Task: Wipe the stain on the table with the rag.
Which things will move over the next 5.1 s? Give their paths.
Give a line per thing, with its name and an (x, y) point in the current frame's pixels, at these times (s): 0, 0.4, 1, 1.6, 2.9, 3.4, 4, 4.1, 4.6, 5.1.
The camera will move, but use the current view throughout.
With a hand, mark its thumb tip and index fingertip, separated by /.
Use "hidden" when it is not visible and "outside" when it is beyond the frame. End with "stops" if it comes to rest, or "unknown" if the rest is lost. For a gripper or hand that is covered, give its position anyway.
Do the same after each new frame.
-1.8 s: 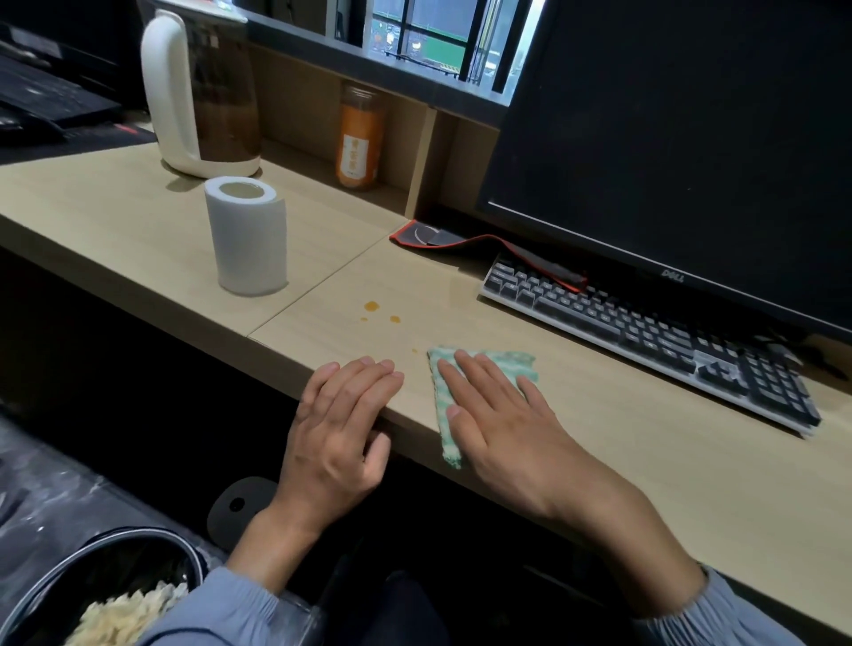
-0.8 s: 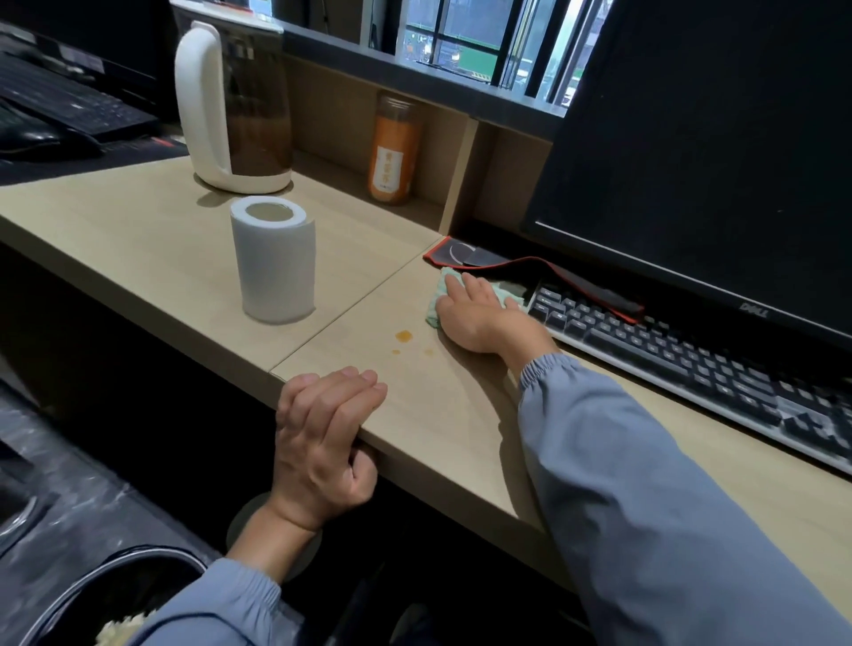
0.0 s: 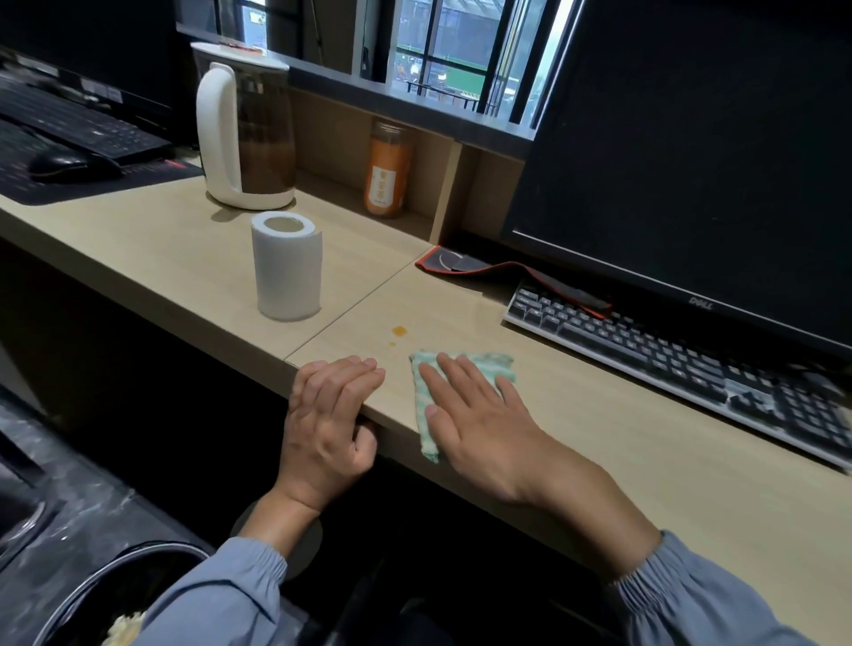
light green rag: (459, 393) (442, 337) (427, 289) (434, 377) (408, 299) (371, 353) (387, 365) (369, 357) (385, 369) (433, 394)
left hand: (349, 419)/(374, 364) (355, 416)/(377, 362) (362, 412)/(379, 363) (346, 419)/(372, 375) (296, 350)/(309, 335) (278, 357)/(298, 328) (277, 357)/(299, 330) (273, 360)/(297, 332) (277, 357)/(301, 329) (299, 345)/(301, 333)
right hand: (432, 404)/(424, 359) (416, 337)/(413, 308) (404, 289)/(404, 270) (403, 386)/(398, 344) (374, 297)/(390, 277) (323, 351)/(351, 317) (332, 406)/(358, 335) (314, 389)/(342, 326) (341, 396)/(367, 333) (379, 416)/(413, 354)

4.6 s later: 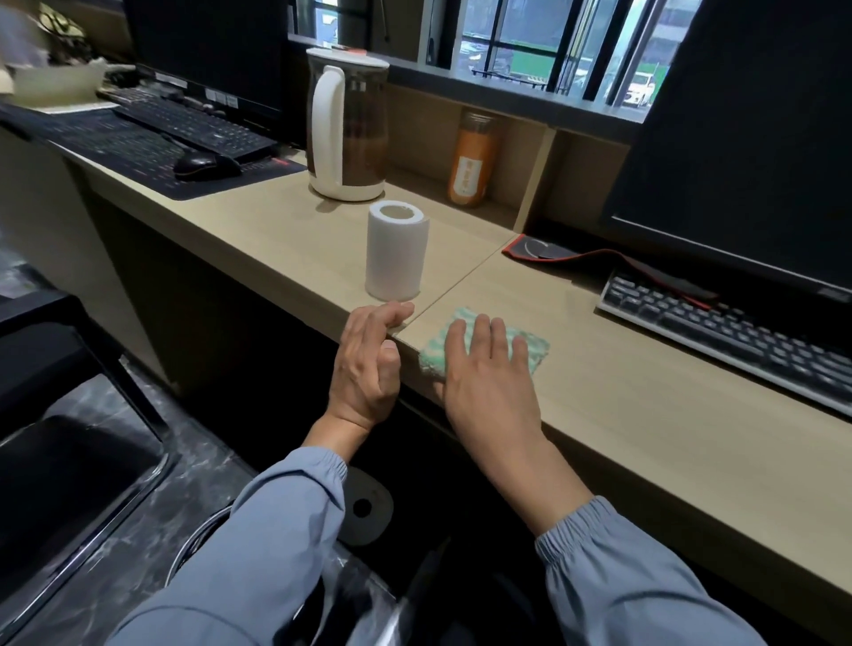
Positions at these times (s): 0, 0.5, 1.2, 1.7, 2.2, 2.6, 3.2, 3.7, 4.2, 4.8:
light green rag: (482, 348) (528, 373) (712, 469) outside outside outside outside outside outside outside
left hand: (388, 331)/(403, 308) (405, 322)/(403, 311) (640, 416)/(628, 404) outside/(820, 493) outside outside outside outside outside outside
right hand: (441, 370)/(464, 313) (476, 391)/(509, 334) (651, 501)/(681, 418) outside outside outside outside outside outside outside

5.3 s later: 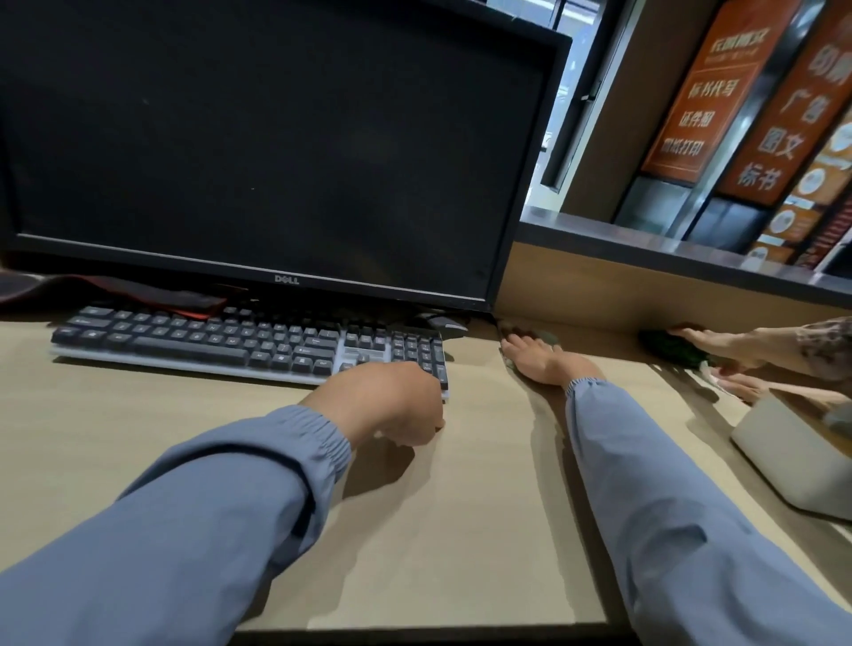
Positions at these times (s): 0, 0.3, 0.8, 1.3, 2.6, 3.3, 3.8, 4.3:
light green rag: (528, 348) (535, 384) (586, 528) (528, 419) (521, 445) (500, 449) (476, 364) (486, 405)
left hand: (423, 412)/(423, 415) (417, 419)/(429, 419) (414, 429)/(423, 419) (427, 419)/(417, 423) (416, 426)/(437, 425) (356, 409)/(358, 424) (364, 406)/(376, 404) (338, 414)/(366, 417)
right hand: (513, 342)/(515, 336) (517, 385)/(514, 362) (564, 546)/(544, 488) (505, 420)/(499, 390) (497, 448)/(488, 410) (474, 449)/(464, 412) (453, 362)/(450, 349) (461, 403)/(453, 375)

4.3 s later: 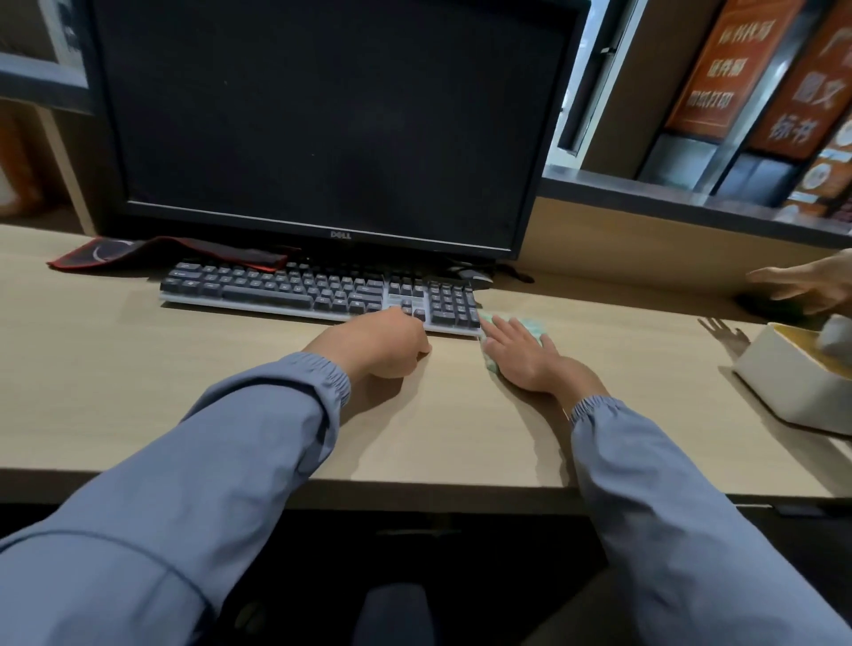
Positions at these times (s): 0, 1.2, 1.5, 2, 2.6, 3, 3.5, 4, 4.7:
light green rag: (513, 341) (338, 349) (375, 352) (449, 353) (252, 339) (145, 328) (242, 346) (235, 344) (18, 321)
left hand: (392, 343)/(412, 350) (256, 370)/(269, 357) (262, 367)/(275, 353) (227, 367)/(244, 355) (76, 369)/(101, 355) outside/(22, 363) outside/(16, 356) outside outside
right hand: (491, 339)/(483, 318) (304, 354)/(305, 325) (345, 354)/(342, 326) (423, 358)/(422, 331) (207, 347)/(217, 319) (88, 335)/(106, 306) (202, 348)/(205, 322) (199, 351)/(202, 322) outside

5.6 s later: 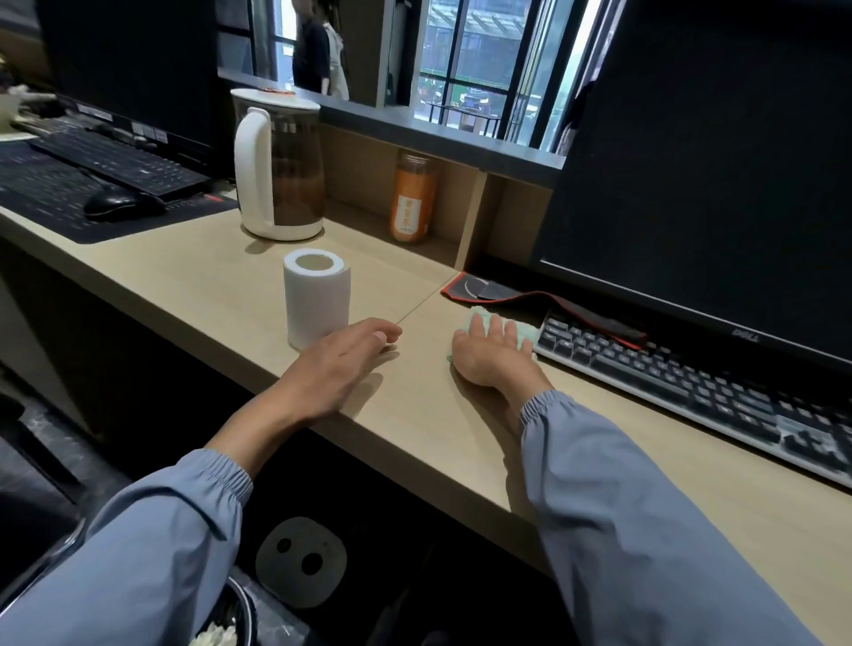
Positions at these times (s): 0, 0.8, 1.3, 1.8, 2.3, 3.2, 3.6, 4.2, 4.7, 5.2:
light green rag: (494, 334) (457, 319) (407, 379) (452, 414) (600, 482) outside outside (538, 477) (444, 426) (382, 394)
left hand: (377, 328)/(406, 334) (374, 321)/(399, 318) (354, 312)/(390, 307) (394, 329)/(420, 333) (538, 400)/(548, 395) (767, 550)/(734, 551) (709, 525)/(681, 526) (375, 492)/(382, 449) (293, 493)/(304, 454) (281, 483)/(294, 435)
right hand: (464, 332)/(480, 313) (417, 320)/(432, 300) (348, 382)/(373, 344) (399, 411)/(417, 370) (550, 477)/(554, 425) outside outside (474, 491)/(506, 467) (440, 453)/(406, 391) (354, 413)/(364, 372)

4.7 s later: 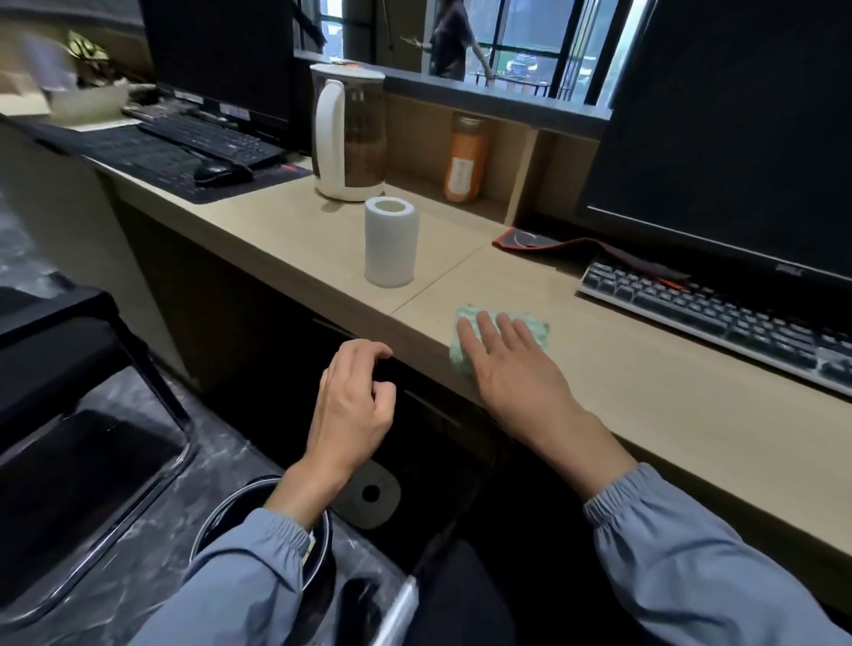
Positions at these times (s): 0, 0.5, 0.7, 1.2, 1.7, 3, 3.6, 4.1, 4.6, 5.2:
light green rag: (498, 338) (445, 317) (482, 333) (682, 433) outside outside outside outside outside outside
left hand: (378, 385)/(385, 357) (369, 377)/(376, 345) (397, 376)/(407, 341) (570, 423)/(582, 395) outside outside outside outside outside outside
right hand: (495, 359)/(467, 310) (423, 329)/(430, 300) (465, 347)/(466, 312) (668, 460)/(656, 399) outside outside outside outside outside outside

